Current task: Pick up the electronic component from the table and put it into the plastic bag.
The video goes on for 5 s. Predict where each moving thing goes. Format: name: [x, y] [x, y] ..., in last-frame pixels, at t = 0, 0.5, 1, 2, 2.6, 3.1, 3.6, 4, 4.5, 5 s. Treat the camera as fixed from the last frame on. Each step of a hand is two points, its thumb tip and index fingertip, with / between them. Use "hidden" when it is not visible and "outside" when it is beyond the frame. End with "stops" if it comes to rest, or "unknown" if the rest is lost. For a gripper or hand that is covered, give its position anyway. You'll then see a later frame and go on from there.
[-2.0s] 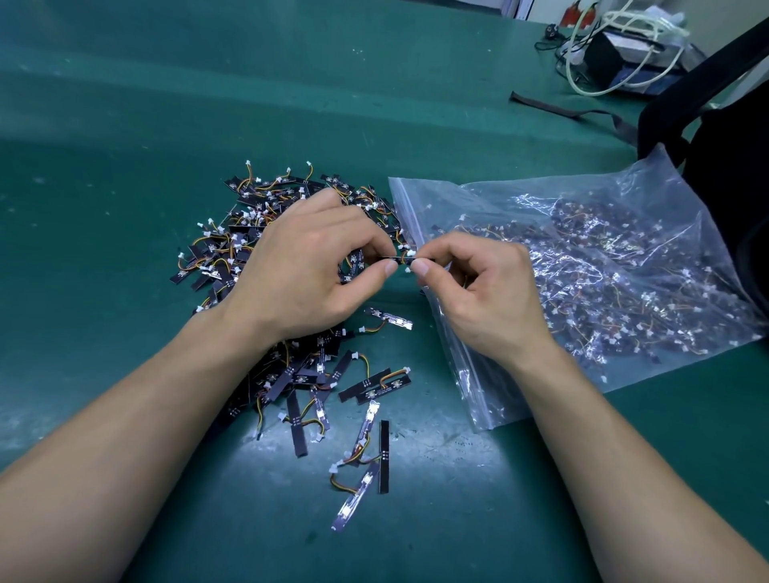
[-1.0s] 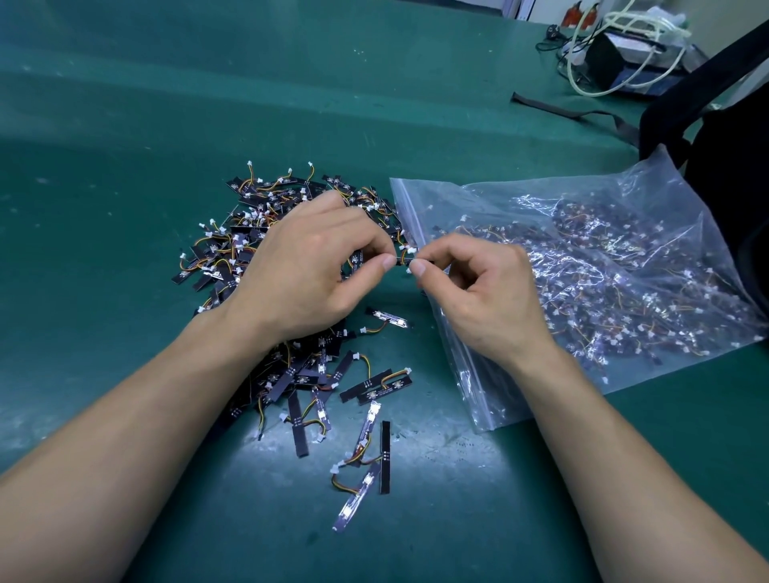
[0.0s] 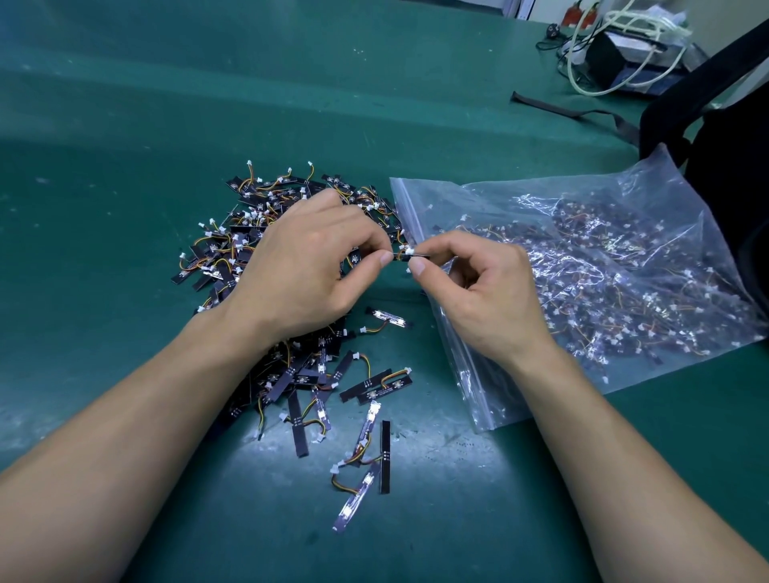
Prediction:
black LED strip with wire: [405, 257] [405, 258] [404, 258] [402, 258] [404, 257] [403, 262] [412, 253] [418, 247] [439, 237] hidden
clear plastic zip bag of components: [580, 286] [580, 286] [580, 286] [580, 286] [580, 286] [580, 286] [587, 286] [606, 279] [599, 279] [578, 285]
left hand: [383, 247]/[377, 254] [384, 250]/[378, 255] [385, 255]/[382, 254] [383, 251]/[377, 253] [383, 250]/[377, 255] [383, 257]/[377, 261] [376, 250]/[358, 257] [406, 236]/[398, 245] [432, 230]/[436, 224] [386, 313]/[387, 305]
right hand: [414, 260]/[413, 261] [416, 261]/[412, 264] [418, 260]/[416, 268] [413, 262]/[410, 260] [414, 262]/[411, 259] [416, 267]/[407, 258] [456, 264]/[444, 239] [500, 229]/[495, 204] [485, 233]/[484, 213] [426, 278]/[432, 273]

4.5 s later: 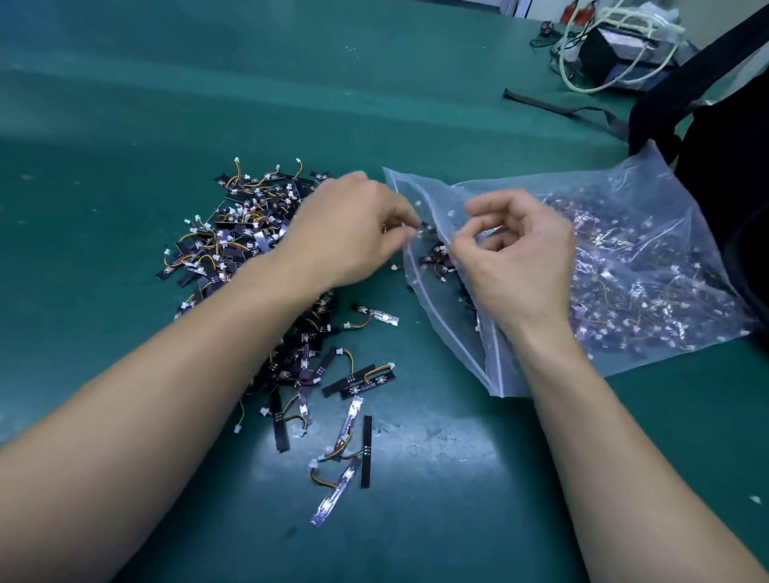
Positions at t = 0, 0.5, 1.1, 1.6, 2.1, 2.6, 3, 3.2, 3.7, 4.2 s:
black LED strip with wire: [375, 314] [376, 316] [382, 272] [386, 258] stops
clear plastic zip bag of components: [579, 273] [559, 280] stops
left hand: [416, 226]/[421, 219] [370, 309]/[372, 301] [370, 270]/[362, 270] [369, 252]/[361, 257] [369, 253]/[361, 258] [368, 254]/[360, 259] [371, 259]/[364, 249] [367, 254]/[358, 253] [369, 255]/[362, 247] [368, 253]/[360, 255]
right hand: [468, 228]/[467, 208] [411, 274]/[417, 269] [392, 272]/[391, 276] [396, 263]/[394, 261] [395, 261]/[392, 265] [399, 260]/[396, 269] [397, 260]/[393, 260] stops

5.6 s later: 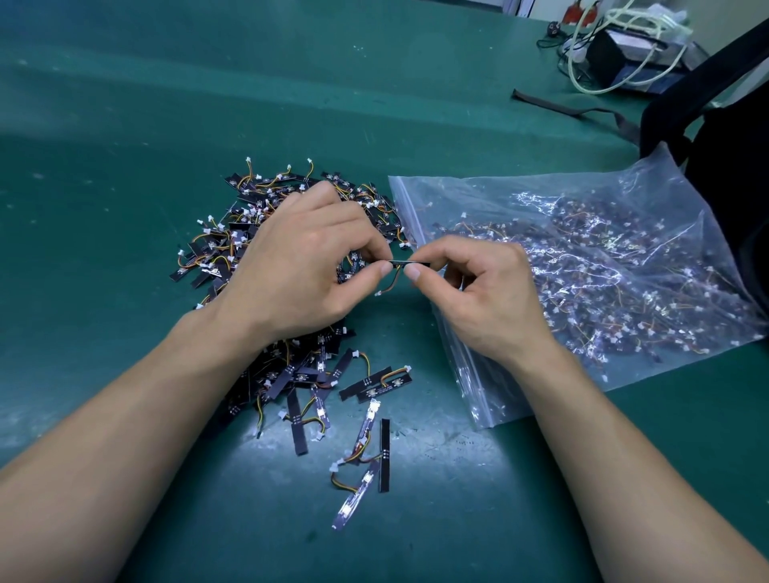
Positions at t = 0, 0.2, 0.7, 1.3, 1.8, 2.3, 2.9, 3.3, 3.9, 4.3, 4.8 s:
black LED strip with wire: [400, 262] [401, 261] [384, 260] [414, 235] [461, 237] hidden hidden hidden hidden hidden hidden
black LED strip with wire: hidden hidden hidden hidden hidden hidden hidden [392, 268] [398, 247] [395, 253] [396, 257]
clear plastic zip bag of components: [579, 285] [579, 285] [579, 285] [601, 278] [612, 276] [577, 283] stops
left hand: [388, 260]/[379, 261] [389, 260]/[380, 261] [380, 256]/[356, 265] [397, 221]/[386, 233] [458, 223]/[461, 234] [344, 240]/[340, 245] [348, 264]/[348, 267] [393, 260]/[390, 259] [371, 240]/[372, 227] [375, 248]/[372, 256] [376, 254]/[370, 259]
right hand: [411, 264]/[410, 268] [413, 262]/[412, 265] [425, 290]/[427, 258] [484, 241]/[475, 212] [503, 226]/[500, 194] [427, 277]/[429, 274] [424, 272]/[428, 271] [394, 274]/[397, 272] [421, 244]/[418, 259] [402, 259]/[403, 258] [410, 258]/[406, 261]

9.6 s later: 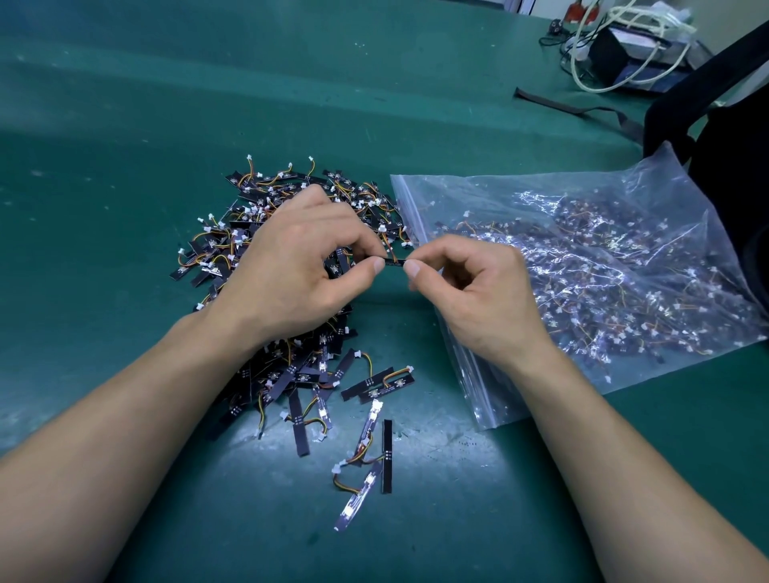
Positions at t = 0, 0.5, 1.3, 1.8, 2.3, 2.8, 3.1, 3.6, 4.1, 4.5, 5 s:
black LED strip with wire: [395, 261] [399, 258] [396, 262] [385, 244] [449, 238] hidden hidden hidden hidden hidden hidden
black LED strip with wire: [367, 383] [367, 383] [367, 383] [367, 383] [367, 383] [367, 383] [367, 383] [388, 338] [388, 269] [392, 266] [396, 268]
clear plastic zip bag of components: [580, 284] [580, 284] [580, 284] [588, 285] [618, 277] [607, 277] [579, 284] stops
left hand: [378, 257]/[372, 261] [383, 256]/[376, 252] [374, 256]/[368, 260] [365, 241]/[357, 251] [442, 230]/[428, 247] [427, 242]/[420, 247] [390, 317]/[382, 312] [381, 321]/[375, 319] [371, 259]/[367, 266] [370, 242]/[371, 242] [383, 263]/[376, 266]
right hand: [408, 264]/[405, 273] [414, 252]/[408, 262] [406, 261]/[408, 265] [452, 276]/[445, 261] [489, 228]/[490, 204] [462, 247]/[459, 235] [424, 275]/[428, 274] [422, 274]/[427, 274] [382, 304]/[397, 252] [407, 267]/[406, 262] [404, 266]/[401, 274]

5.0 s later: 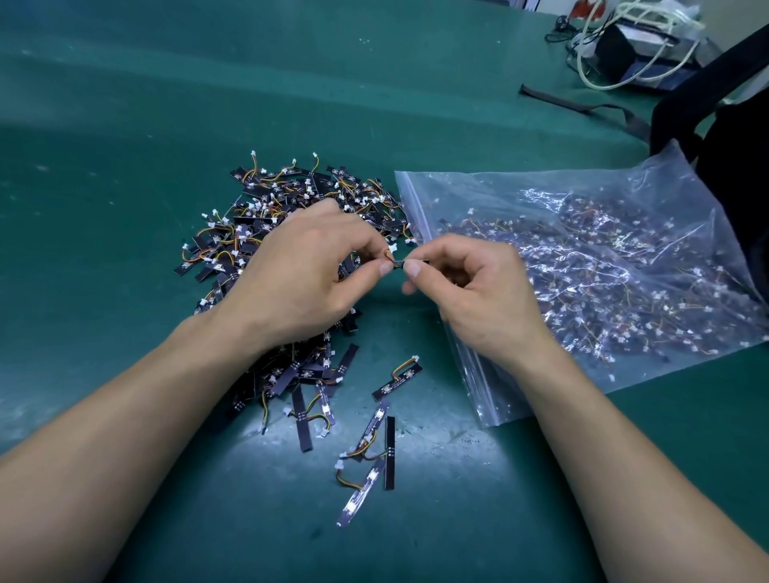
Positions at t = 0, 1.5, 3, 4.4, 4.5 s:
right hand: [408, 262]/[406, 271] [414, 256]/[410, 268] [411, 255]/[407, 253] [412, 258]/[407, 254] [410, 258]/[407, 263]

